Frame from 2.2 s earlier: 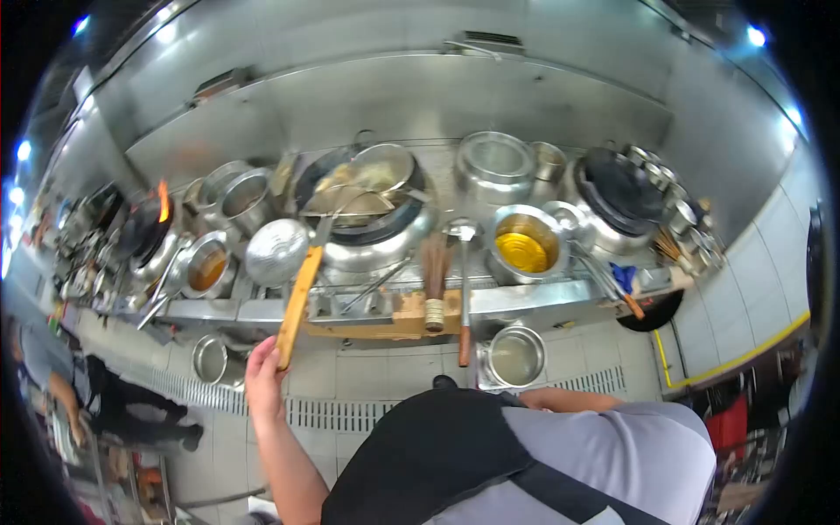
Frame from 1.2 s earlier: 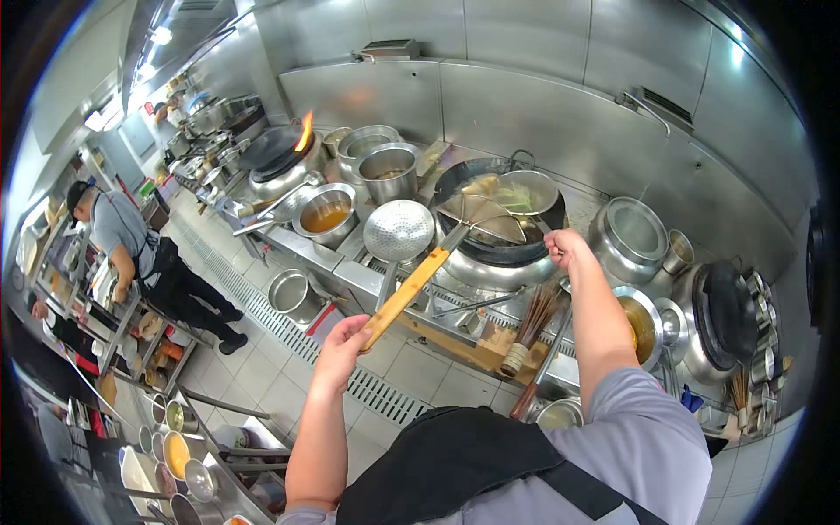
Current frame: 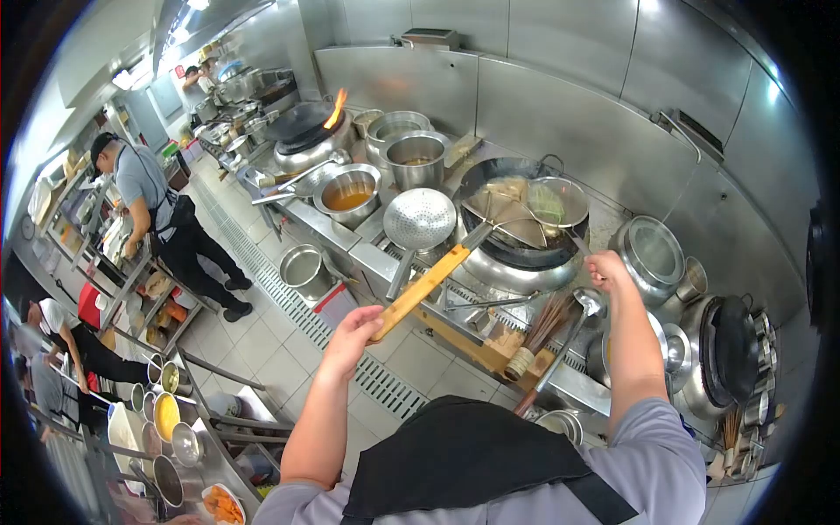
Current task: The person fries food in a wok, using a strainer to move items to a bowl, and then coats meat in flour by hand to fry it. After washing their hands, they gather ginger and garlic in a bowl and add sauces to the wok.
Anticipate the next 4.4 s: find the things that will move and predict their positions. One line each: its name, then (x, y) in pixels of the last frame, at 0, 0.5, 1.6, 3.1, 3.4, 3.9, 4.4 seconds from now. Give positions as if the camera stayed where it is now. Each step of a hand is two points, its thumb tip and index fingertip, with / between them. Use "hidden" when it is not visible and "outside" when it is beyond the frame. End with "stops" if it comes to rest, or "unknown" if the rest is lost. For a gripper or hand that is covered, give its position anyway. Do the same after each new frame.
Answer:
mesh strainer with metal handle: (560, 209) (586, 205) (610, 274) outside hidden outside (295, 502)
bunch of green vegetable strips: (547, 203) (579, 199) (600, 269) outside outside outside outside
left hand: (379, 320)/(380, 310) (394, 327)/(397, 323) (381, 328)/(398, 341) outside outside outside outside
right hand: (585, 258)/(590, 260) (612, 271)/(616, 265) (612, 322)/(616, 327) outside outside outside (481, 510)/(462, 498)

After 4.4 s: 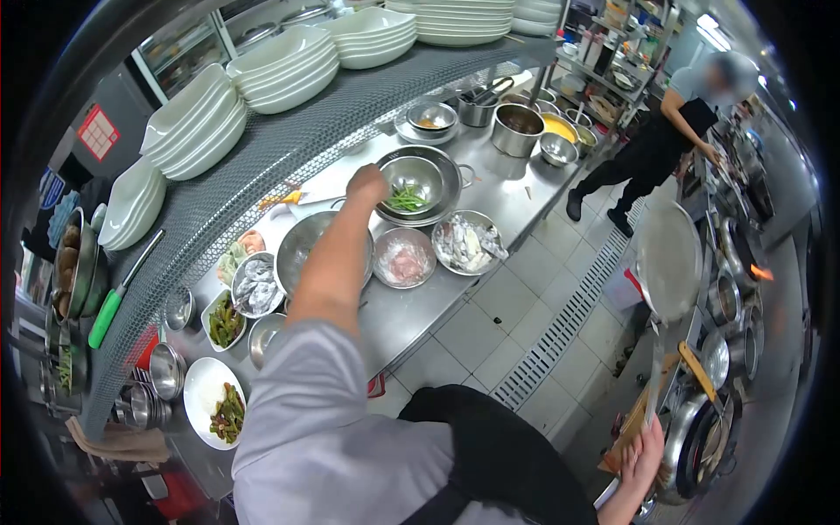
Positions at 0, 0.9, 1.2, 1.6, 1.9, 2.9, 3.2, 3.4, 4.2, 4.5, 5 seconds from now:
large mesh strainer with wooden handle: (719, 407) (719, 407) (719, 407) (719, 407) (719, 407) (743, 406) (750, 396) (747, 390) (730, 401) (746, 398) (743, 424)
mesh strainer with metal handle: (665, 278) (704, 518) outside outside (731, 487) (749, 450) (740, 455) (734, 447) (750, 451) hidden (744, 410)
small steel bowl: (411, 184) (344, 161) stops
left hand: (380, 180)/(377, 181) (301, 162)/(303, 167) (413, 167)/(408, 174) (656, 370)/(666, 355) (689, 364)/(710, 361) (750, 328)/(755, 341) (753, 325)/(757, 338) (740, 342)/(739, 346) (731, 383)/(729, 383) (738, 374)/(737, 375) (733, 396)/(734, 397)
right hand: (646, 423)/(646, 407) outside outside outside (671, 513)/(673, 515) (712, 487)/(712, 488) (703, 488)/(702, 489) (698, 480)/(695, 479) (708, 471)/(707, 473) (722, 477)/(723, 483) (725, 421)/(723, 423)

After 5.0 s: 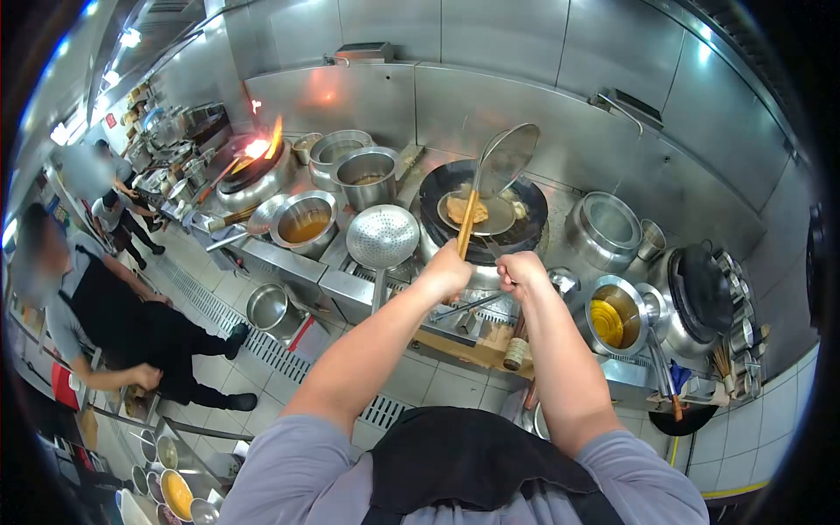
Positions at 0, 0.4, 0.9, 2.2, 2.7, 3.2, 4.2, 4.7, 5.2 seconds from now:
large mesh strainer with wooden handle: (478, 182) (442, 152) (423, 180) (355, 177) stops
mesh strainer with metal handle: (479, 218) (508, 218) (513, 217) (538, 206) (543, 209) (551, 227) hidden hidden (376, 515)
golden-brown slab of fried meat: (466, 210) (491, 219) (494, 215) (518, 196) (530, 202) (552, 253) outside outside outside
left hand: (466, 265)/(463, 251) (431, 255)/(431, 235) (418, 278)/(419, 261) (338, 205)/(348, 209) (388, 390)/(389, 382) (451, 506)/(447, 497) outside outside outside
right hand: (496, 259)/(499, 263) (530, 268)/(534, 268) (537, 262)/(542, 263) (574, 280)/(574, 281) (590, 285)/(590, 286) (595, 292)/(596, 294) outside outside (560, 513)/(555, 511)

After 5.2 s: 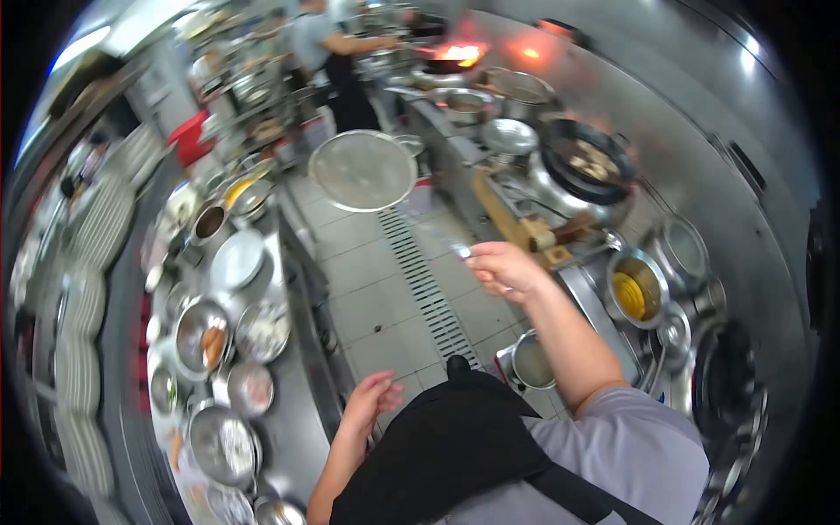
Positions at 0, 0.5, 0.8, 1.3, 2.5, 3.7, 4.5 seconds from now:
mesh strainer with metal handle: (374, 180) (635, 143) (610, 167) (589, 153) (506, 138) stops
batch of pale fried chunks: (593, 161) (593, 161) (593, 161) (588, 155) (507, 140) stops
long metal tongs: (538, 195) (538, 195) (538, 195) (538, 195) (538, 195) hidden (626, 173)
flour-dusted shallow steel bowl: (264, 331) (264, 331) (264, 331) (264, 331) (264, 331) (261, 337) (440, 175)
batch of flour-coated fish pieces: (265, 331) (265, 331) (265, 331) (265, 331) (265, 331) (265, 337) (441, 175)
left hand: (385, 381)/(392, 374) (407, 290)/(410, 291) (400, 260)/(402, 262) (399, 244)/(403, 248) (357, 305)/(362, 309) (274, 357)/(279, 358) (418, 185)/(419, 185)
right hand: (471, 264)/(470, 264) (642, 172)/(642, 174) (637, 179)/(638, 180) (587, 178)/(589, 180) (490, 155)/(481, 164) (524, 206)/(522, 208) (615, 211)/(617, 223)

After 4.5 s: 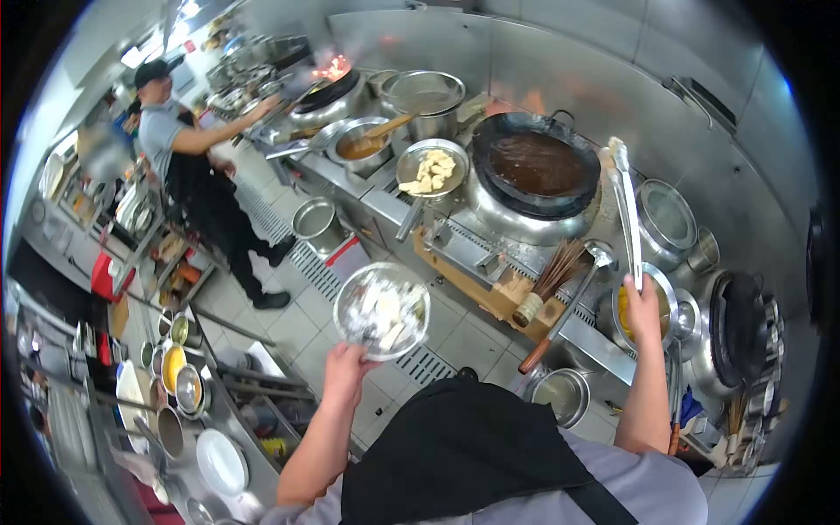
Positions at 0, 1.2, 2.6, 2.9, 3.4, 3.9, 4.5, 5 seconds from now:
mesh strainer with metal handle: (428, 176) (428, 176) (428, 176) (428, 176) (428, 176) (428, 176) (425, 175) (408, 197)
batch of pale fried chunks: (429, 172) (429, 172) (429, 172) (429, 172) (429, 172) (429, 172) (430, 173) (403, 196)
long metal tongs: (627, 214) (564, 199) (541, 172) (536, 175) (539, 266) (519, 263) stops
flour-dusted shallow steel bowl: (382, 311) (490, 113) (490, 116) (475, 109) (440, 168) (367, 200) (303, 263) (295, 468)
batch of flour-coated fish pieces: (385, 314) (516, 157) (516, 157) (524, 163) (533, 163) stops
left hand: (363, 347)/(364, 345) (477, 122)/(478, 124) (479, 119)/(478, 118) (458, 117)/(462, 122) (418, 179)/(424, 180) (348, 217)/(353, 218) (294, 288)/(300, 287) (313, 495)/(314, 489)
right hand: (625, 279)/(626, 284) (569, 225)/(593, 238) (543, 187)/(559, 192) (545, 189)/(551, 195) (534, 268)/(550, 275) (470, 250)/(475, 266) (435, 222)/(428, 224) (443, 260)/(451, 266)

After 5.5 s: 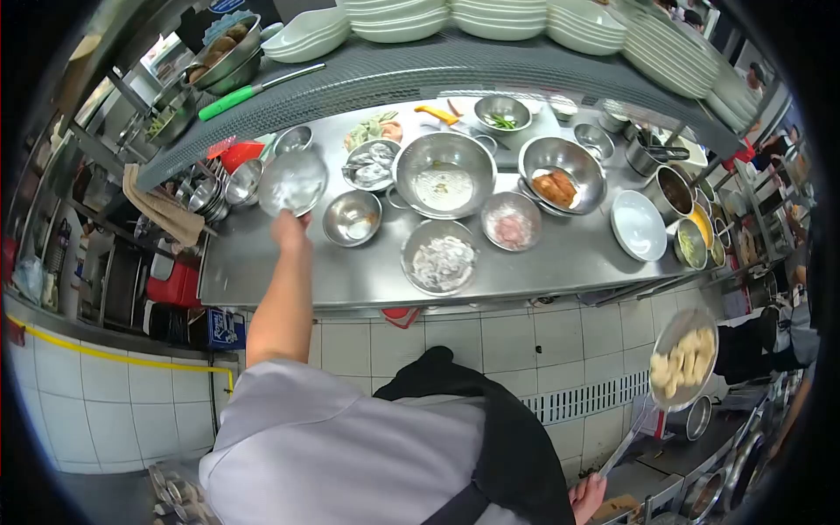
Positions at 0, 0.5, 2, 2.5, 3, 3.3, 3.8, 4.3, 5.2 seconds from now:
mesh strainer with metal handle: (677, 369) (603, 157) hidden outside hidden hidden outside outside hidden
batch of pale fried chunks: (684, 361) (601, 145) (588, 195) (588, 195) hidden hidden hidden hidden hidden
left hand: (290, 210)/(297, 205) (278, 210)/(289, 224) (614, 348)/(599, 345) (599, 406)/(595, 392) (653, 428)/(650, 415) (653, 410)/(651, 397) (665, 401)/(665, 388) (660, 395)/(660, 381) (660, 399)/(658, 386)
right hand: (605, 471)/(598, 478) (576, 296)/(575, 303) outside outside outside outside outside outside outside

